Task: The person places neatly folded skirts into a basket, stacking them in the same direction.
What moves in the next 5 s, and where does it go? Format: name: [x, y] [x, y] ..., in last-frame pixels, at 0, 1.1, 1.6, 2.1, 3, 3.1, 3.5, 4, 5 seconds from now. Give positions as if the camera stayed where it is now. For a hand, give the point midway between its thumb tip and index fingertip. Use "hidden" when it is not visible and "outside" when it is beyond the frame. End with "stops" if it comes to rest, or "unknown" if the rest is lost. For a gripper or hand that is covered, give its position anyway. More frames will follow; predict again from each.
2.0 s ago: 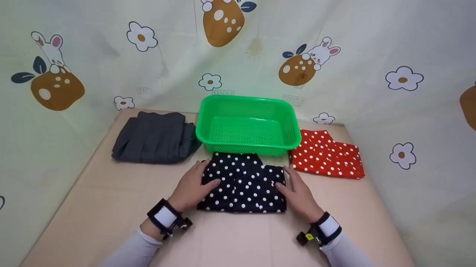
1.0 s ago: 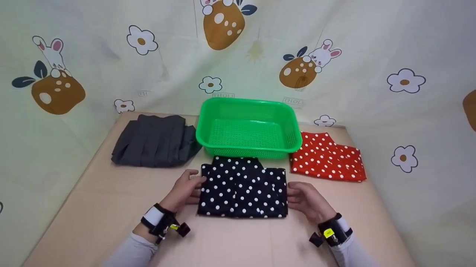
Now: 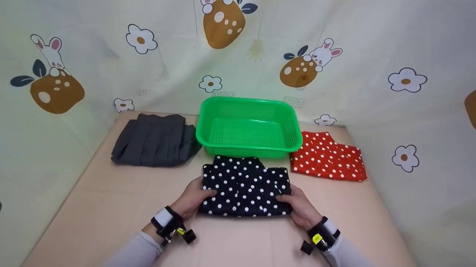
black polka dot skirt: [245, 188] [254, 176] [259, 156] [257, 136] [254, 124] [255, 125] [253, 124] [251, 123] [246, 131]
left hand: [213, 186] [215, 174] [218, 149] [218, 131] [217, 120] [218, 121] [218, 123] [217, 122] [219, 119]
right hand: [272, 193] [289, 175] [296, 158] [290, 138] [286, 129] [285, 129] stops

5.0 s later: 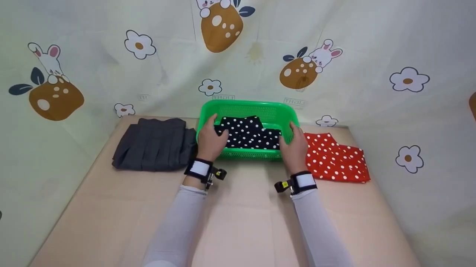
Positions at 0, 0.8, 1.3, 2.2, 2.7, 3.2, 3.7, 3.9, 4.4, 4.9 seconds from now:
red polka dot skirt: [332, 159] [332, 159] [332, 159] [332, 159] [332, 159] [332, 159] [332, 159] [332, 159] [321, 158] [321, 170]
left hand: [219, 122] [227, 125] [235, 128] [272, 154] [285, 174] [299, 175] [297, 176] [297, 176] [298, 179] [295, 190]
right hand: [283, 130] [288, 129] [310, 129] [354, 151] [353, 158] [354, 163] [348, 166] [347, 167] [345, 170] [346, 182]

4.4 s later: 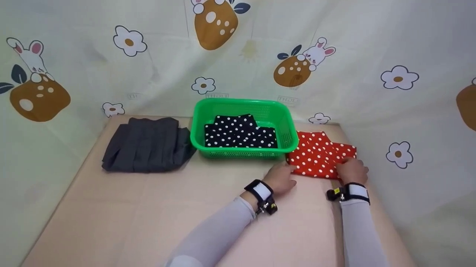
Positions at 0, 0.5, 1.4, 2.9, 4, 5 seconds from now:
red polka dot skirt: [320, 156] [320, 168] [316, 191] [249, 191] stops
left hand: [293, 177] [290, 188] [280, 210] [209, 216] [209, 186] [206, 190]
right hand: [338, 167] [340, 178] [335, 204] [270, 199] [290, 181] [293, 182]

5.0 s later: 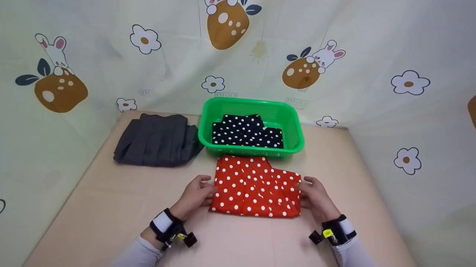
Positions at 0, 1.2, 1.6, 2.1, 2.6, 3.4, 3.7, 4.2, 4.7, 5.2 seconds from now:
red polka dot skirt: [255, 188] [256, 189] [257, 190] [251, 190] [251, 189] [251, 186] [252, 184] [253, 181] [259, 176] [262, 168]
left hand: [211, 185] [213, 187] [219, 189] [221, 192] [220, 191] [222, 187] [221, 184] [220, 182] [224, 175] [229, 166]
right hand: [298, 183] [291, 187] [282, 190] [273, 197] [274, 197] [275, 193] [277, 191] [279, 187] [284, 175] [291, 163]

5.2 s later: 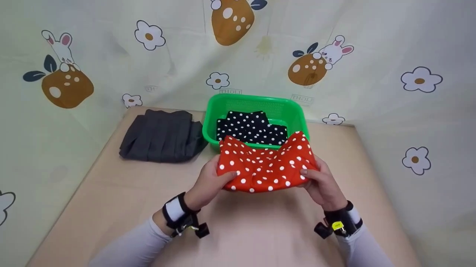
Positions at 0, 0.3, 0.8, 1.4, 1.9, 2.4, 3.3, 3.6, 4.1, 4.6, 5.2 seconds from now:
red polka dot skirt: [266, 166] [269, 159] [269, 139] [274, 116] [268, 116] [264, 115] [260, 117] [252, 127] stops
left hand: [232, 163] [234, 152] [231, 135] [235, 112] [231, 117] [229, 119] [224, 117] [215, 109] [222, 113] [232, 118] [236, 123]
right hand: [295, 161] [300, 154] [301, 136] [306, 117] [298, 122] [292, 126] [290, 125] [295, 124] [289, 126] [282, 125] [264, 132]

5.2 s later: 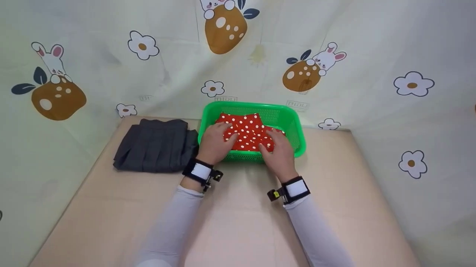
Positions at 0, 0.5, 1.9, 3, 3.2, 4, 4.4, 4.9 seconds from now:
dark gray pleated skirt: [156, 147] [156, 147] [157, 146] [168, 168] [173, 174] [189, 187] [217, 190] [249, 193]
left hand: [232, 131] [233, 135] [142, 144] [149, 179] [152, 187] [173, 202] [200, 201] [236, 202]
right hand: [260, 139] [247, 147] [190, 165] [181, 178] [179, 188] [206, 205] [233, 210] [265, 212]

